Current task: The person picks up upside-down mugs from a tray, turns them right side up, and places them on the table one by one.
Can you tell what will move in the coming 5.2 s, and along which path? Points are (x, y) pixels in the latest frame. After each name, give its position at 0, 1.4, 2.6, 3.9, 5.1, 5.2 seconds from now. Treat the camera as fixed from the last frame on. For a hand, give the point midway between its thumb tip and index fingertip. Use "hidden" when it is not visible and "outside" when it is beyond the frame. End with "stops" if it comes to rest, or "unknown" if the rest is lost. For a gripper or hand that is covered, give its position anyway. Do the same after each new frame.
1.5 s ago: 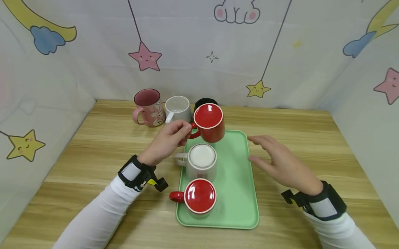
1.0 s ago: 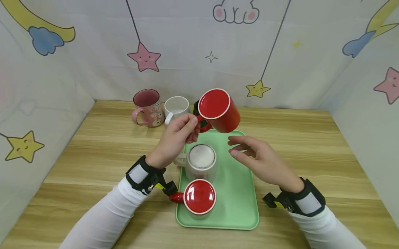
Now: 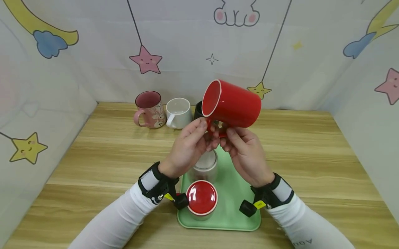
red mug with white interior: (231, 104) (244, 96) (238, 110) (235, 116) stops
left hand: (207, 127) (183, 118) (166, 134) unknown
right hand: (222, 128) (247, 115) (245, 121) (242, 125) (251, 117) (251, 117)

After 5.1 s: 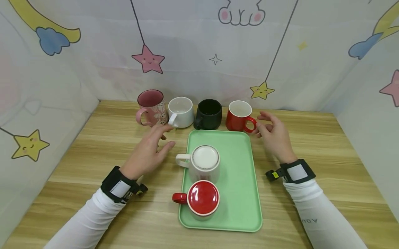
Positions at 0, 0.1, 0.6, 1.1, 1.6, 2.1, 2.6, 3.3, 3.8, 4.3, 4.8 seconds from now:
white ribbed mug: (204, 163) (204, 163) (204, 163) (204, 163) (204, 163) (205, 163) (206, 160) (208, 151) (210, 138) (218, 125) (220, 116)
left hand: (172, 135) (172, 136) (179, 144) (183, 152) (184, 158) (181, 160) (180, 156) (180, 149) (180, 141) (185, 134) (187, 130)
right hand: (254, 117) (254, 117) (247, 132) (240, 155) (238, 166) (238, 166) (238, 165) (237, 165) (234, 159) (229, 147) (220, 142)

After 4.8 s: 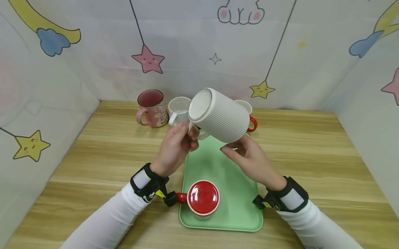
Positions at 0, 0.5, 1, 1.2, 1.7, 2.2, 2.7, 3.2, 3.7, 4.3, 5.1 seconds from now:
white ribbed mug: (219, 116) (222, 113) (226, 112) (226, 111) (226, 111) (219, 109) (230, 100) (273, 79) (277, 84) (276, 94) (270, 109)
left hand: (187, 130) (190, 130) (194, 131) (194, 131) (197, 129) (201, 125) (191, 117) (179, 113) (170, 114) (160, 121) (162, 127)
right hand: (219, 142) (219, 135) (214, 135) (213, 135) (216, 136) (222, 136) (235, 125) (271, 110) (283, 108) (286, 111) (281, 119)

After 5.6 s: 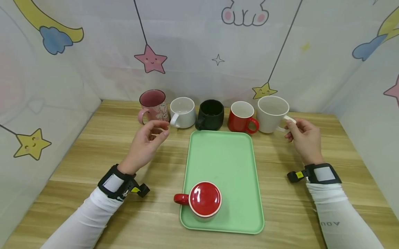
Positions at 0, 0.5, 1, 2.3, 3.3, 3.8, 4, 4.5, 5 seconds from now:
left hand: (165, 128) (165, 128) (166, 128) (165, 128) (166, 129) (168, 131) (168, 131) (172, 137) (182, 188)
right hand: (282, 122) (282, 124) (283, 124) (289, 115) (255, 130) (247, 137) (245, 140) (245, 143) (245, 143)

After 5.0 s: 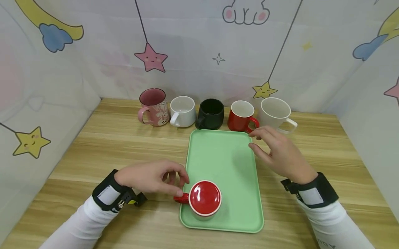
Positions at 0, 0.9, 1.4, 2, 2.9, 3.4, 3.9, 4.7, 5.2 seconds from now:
red mug with white interior: (205, 200) (205, 200) (207, 193) (212, 159) (228, 124) (232, 124) (251, 109) (319, 84) (326, 84)
left hand: (182, 187) (179, 201) (180, 194) (185, 169) (207, 144) (214, 143) (199, 130) (181, 121) (172, 123)
right hand: (246, 142) (245, 142) (245, 142) (245, 142) (220, 144) (224, 143) (250, 129) (315, 104) (325, 103)

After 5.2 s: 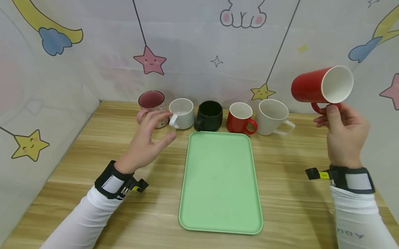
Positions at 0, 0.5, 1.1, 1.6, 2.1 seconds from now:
red mug with white interior: (322, 85) (320, 95) (305, 112) (301, 118) (299, 121)
left hand: (171, 125) (168, 129) (166, 133) (167, 138) (167, 139)
right hand: (322, 104) (325, 107) (312, 119) (308, 123) (307, 125)

